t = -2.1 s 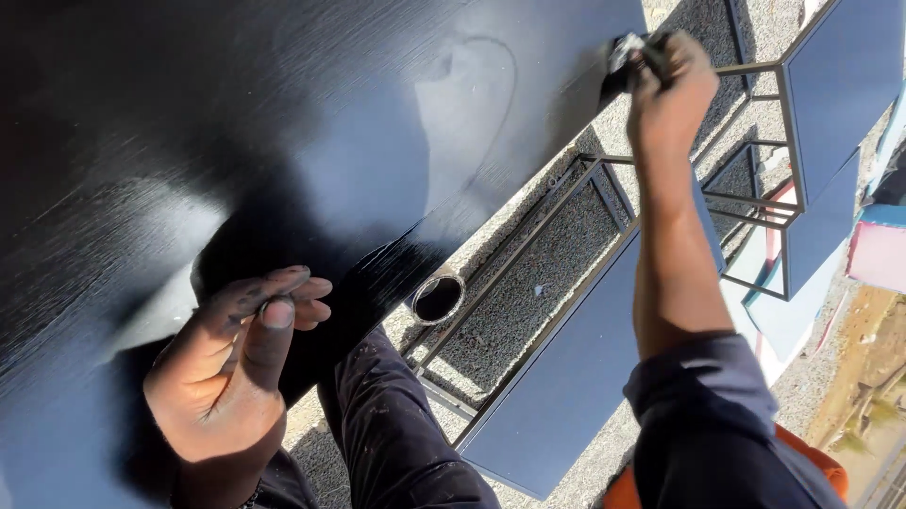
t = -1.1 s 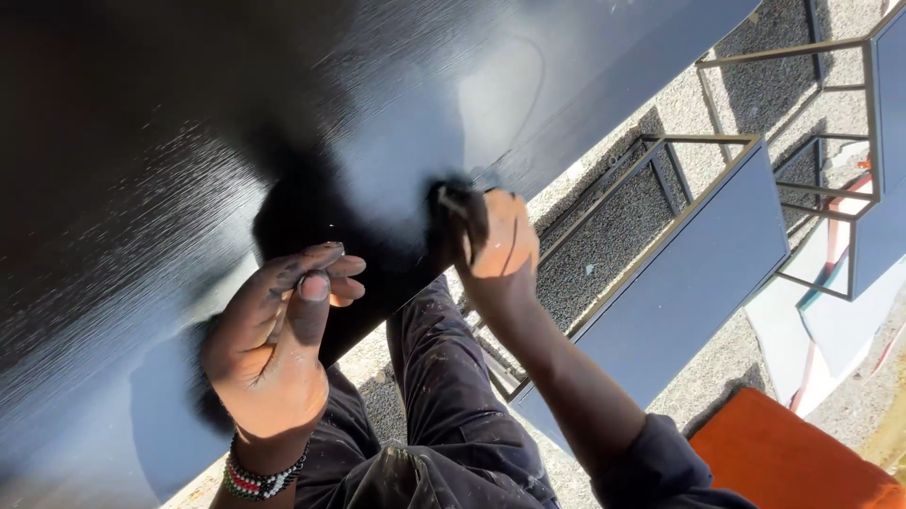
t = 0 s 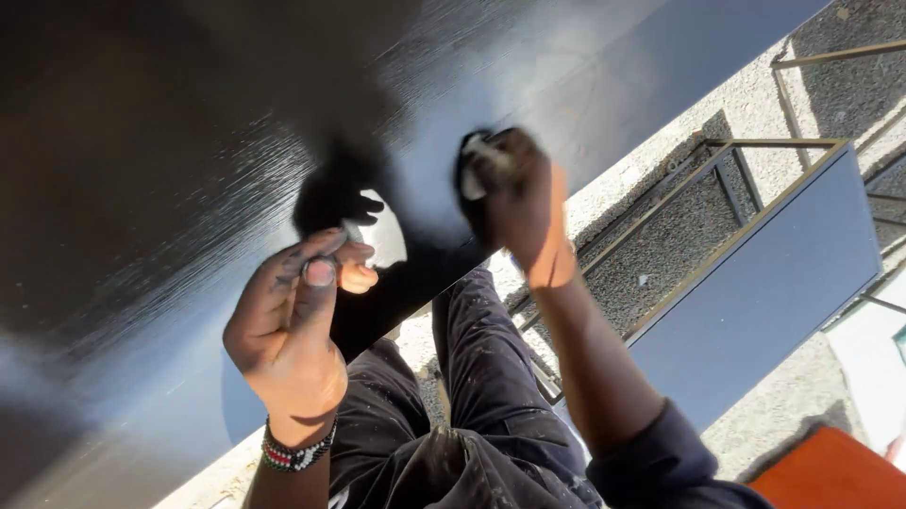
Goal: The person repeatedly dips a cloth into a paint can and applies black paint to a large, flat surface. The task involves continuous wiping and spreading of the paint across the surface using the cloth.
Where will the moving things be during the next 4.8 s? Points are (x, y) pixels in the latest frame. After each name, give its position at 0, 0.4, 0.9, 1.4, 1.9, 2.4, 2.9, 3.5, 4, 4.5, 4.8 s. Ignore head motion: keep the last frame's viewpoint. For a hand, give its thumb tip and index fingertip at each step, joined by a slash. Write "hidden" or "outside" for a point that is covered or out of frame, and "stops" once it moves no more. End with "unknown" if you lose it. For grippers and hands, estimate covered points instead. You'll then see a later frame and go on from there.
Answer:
paint-stained white cloth pad: (481, 163) (461, 285) (540, 275) (534, 271) (529, 267) (562, 267) (641, 183) (537, 115) outside (464, 175) (516, 134)
left hand: (324, 265)/(334, 239) (415, 388)/(436, 371) (513, 282)/(509, 277) (514, 289)/(508, 286) (519, 284)/(512, 282) (529, 285)/(526, 281) (483, 318)/(497, 302) (420, 200)/(430, 176) (484, 134)/(488, 117) (360, 221)/(371, 189) (378, 214)/(389, 190)
right hand: (477, 160)/(487, 176) (461, 293)/(468, 284) (540, 278)/(545, 277) (518, 259)/(518, 267) (535, 265)/(538, 265) (562, 263)/(573, 274) (661, 190)/(657, 180) (561, 100)/(556, 102) outside (469, 170)/(470, 184) (527, 118)/(532, 127)

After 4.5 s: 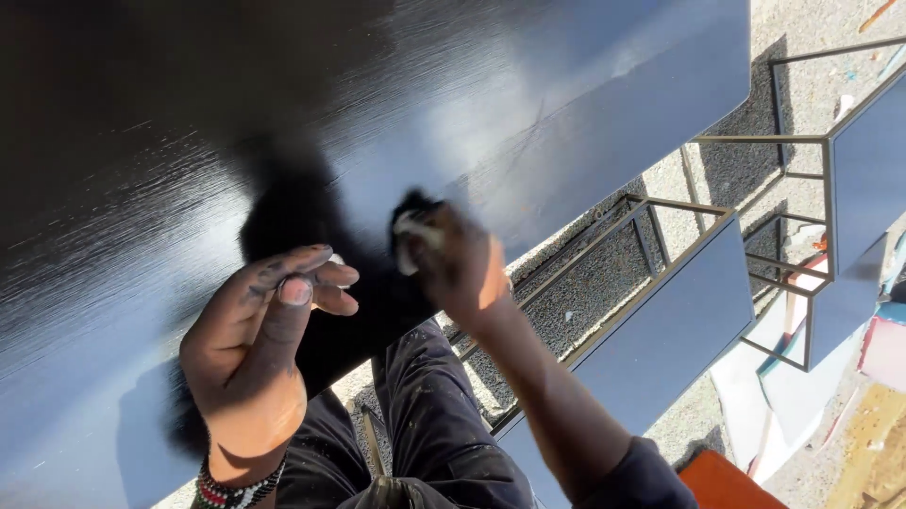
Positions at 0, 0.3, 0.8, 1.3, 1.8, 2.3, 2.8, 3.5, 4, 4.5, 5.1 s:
paint-stained white cloth pad: (413, 233) (468, 193) outside (413, 190) (451, 360) (468, 299) (463, 304) (456, 310) (464, 303) (458, 307) (468, 307)
left hand: (298, 289)/(313, 251) (319, 280)/(332, 250) (426, 205)/(433, 189) (252, 332)/(271, 291) (385, 445)/(405, 422) (454, 334)/(450, 327) (448, 336)/(439, 325) (454, 333)/(446, 327) (453, 340)/(445, 332) (443, 338)/(436, 329) (435, 348)/(431, 338)
right hand: (421, 230)/(419, 241) (479, 179)/(484, 188) outside (416, 177)/(427, 187) (446, 363)/(451, 360) (466, 305)/(474, 300) (453, 297)/(457, 295) (460, 310)/(465, 304) (473, 300)/(474, 306) (464, 306)/(466, 303) (472, 303)/(472, 305)

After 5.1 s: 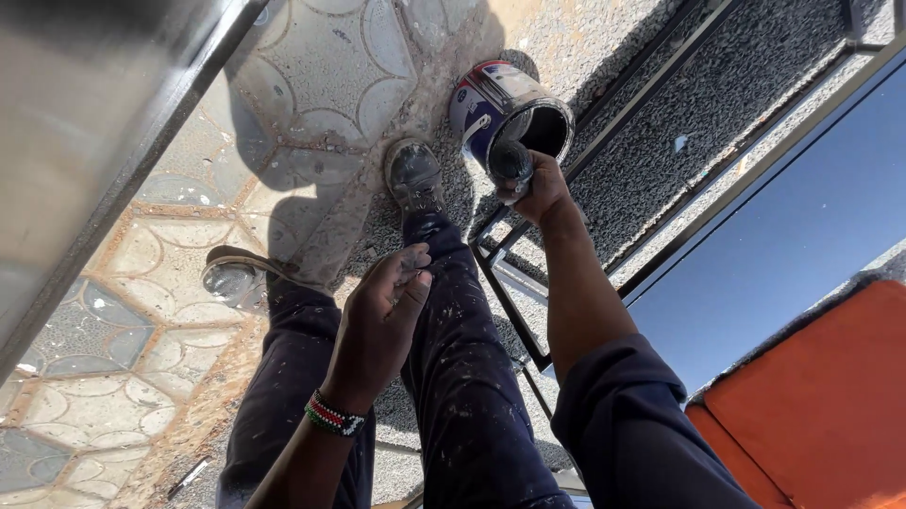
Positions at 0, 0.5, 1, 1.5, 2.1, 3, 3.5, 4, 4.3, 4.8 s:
paint-stained white cloth pad: (510, 168) (758, 96) hidden hidden hidden hidden hidden hidden hidden hidden
left hand: (426, 275)/(426, 251) outside unknown
right hand: (515, 160)/(516, 164) (783, 165)/(776, 110) unknown

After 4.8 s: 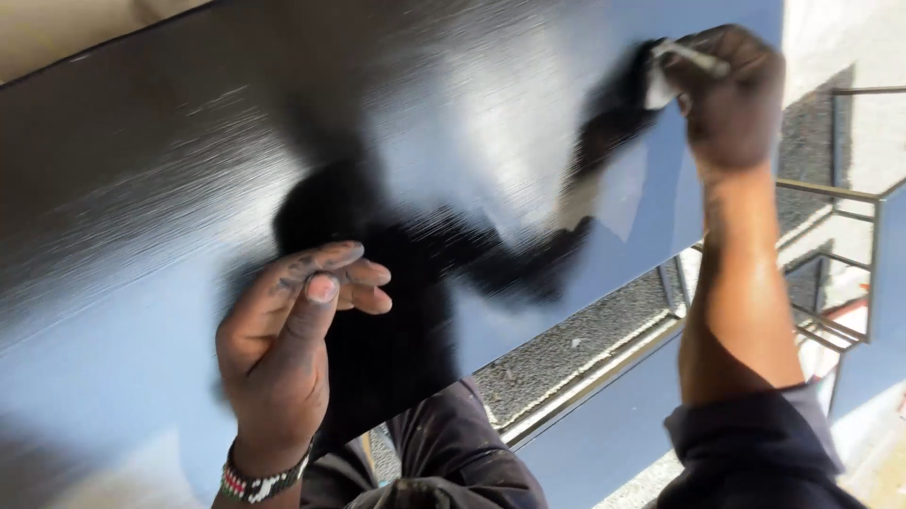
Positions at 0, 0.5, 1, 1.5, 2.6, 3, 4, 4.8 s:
paint-stained white cloth pad: (665, 71) (182, 384) (475, 417) (527, 394) (745, 128) (741, 16) (671, 145) (696, 165)
left hand: (324, 286)/(346, 256) outside/(30, 453) (381, 504)/(405, 477) (549, 415)/(550, 399) (700, 129)/(685, 130) (705, 128)/(690, 128) (663, 128)/(656, 123) (675, 152)/(668, 151)
right hand: (663, 61)/(681, 73) (183, 389)/(197, 355) (464, 422)/(488, 413) (533, 399)/(530, 386) (750, 116)/(751, 129) (740, 41)/(755, 45) (702, 146)/(700, 136) (701, 184)/(713, 186)

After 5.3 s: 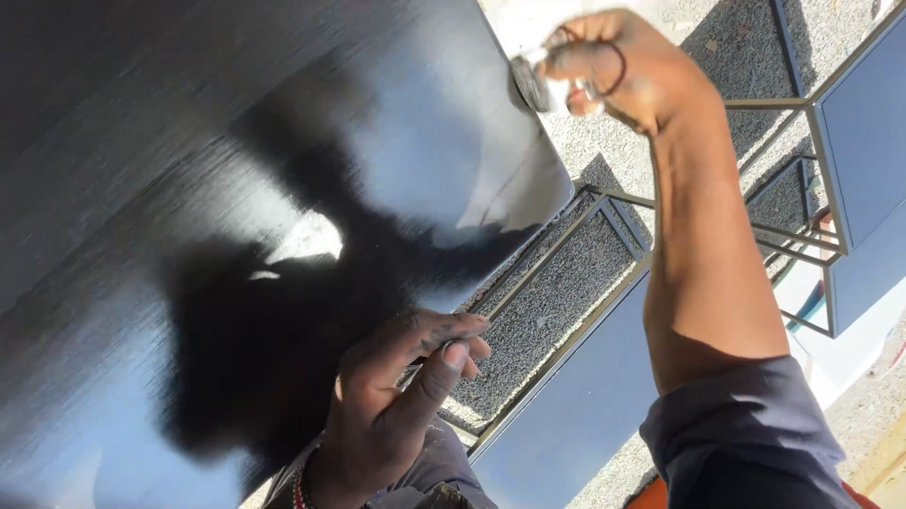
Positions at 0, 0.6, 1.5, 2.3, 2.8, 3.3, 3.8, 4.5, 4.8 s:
paint-stained white cloth pad: (538, 82) (349, 383) (414, 329) (413, 338) (408, 343) (417, 356) (445, 384) (289, 143) outside
left hand: (451, 348)/(476, 325) outside/(406, 472) (400, 407)/(394, 380) (390, 392)/(386, 379) (391, 390)/(387, 379) (389, 383)/(385, 372) (360, 455)/(375, 429) outside outside
right hand: (548, 69)/(540, 66) (377, 368)/(375, 355) (419, 331)/(421, 328) (428, 328)/(420, 332) (420, 341)/(420, 343) (419, 349)/(423, 357) (448, 386)/(443, 367) (319, 157)/(287, 119) outside

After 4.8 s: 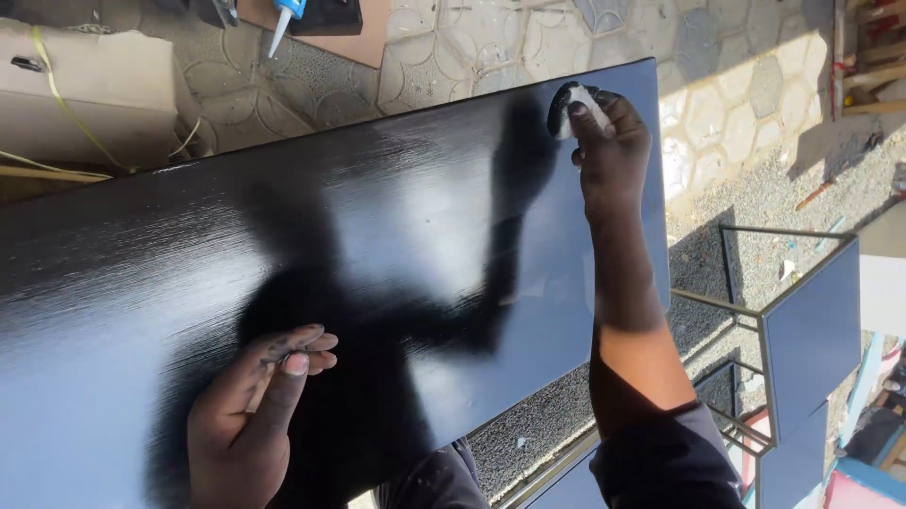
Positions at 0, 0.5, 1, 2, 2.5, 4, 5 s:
paint-stained white cloth pad: (573, 110) (403, 139) (651, 60) (538, 91) (637, 92) (662, 98) (425, 448)
left hand: (298, 359)/(313, 331) (348, 286)/(351, 266) (336, 244)/(332, 222) (311, 252)/(307, 217) (389, 216)/(386, 191) (526, 270)/(533, 257) (429, 485)/(431, 479)
right hand: (571, 110)/(575, 101) (417, 137)/(420, 131) (645, 55)/(649, 58) (543, 85)/(546, 99) (637, 84)/(646, 85) (672, 96)/(683, 104) (427, 443)/(447, 442)

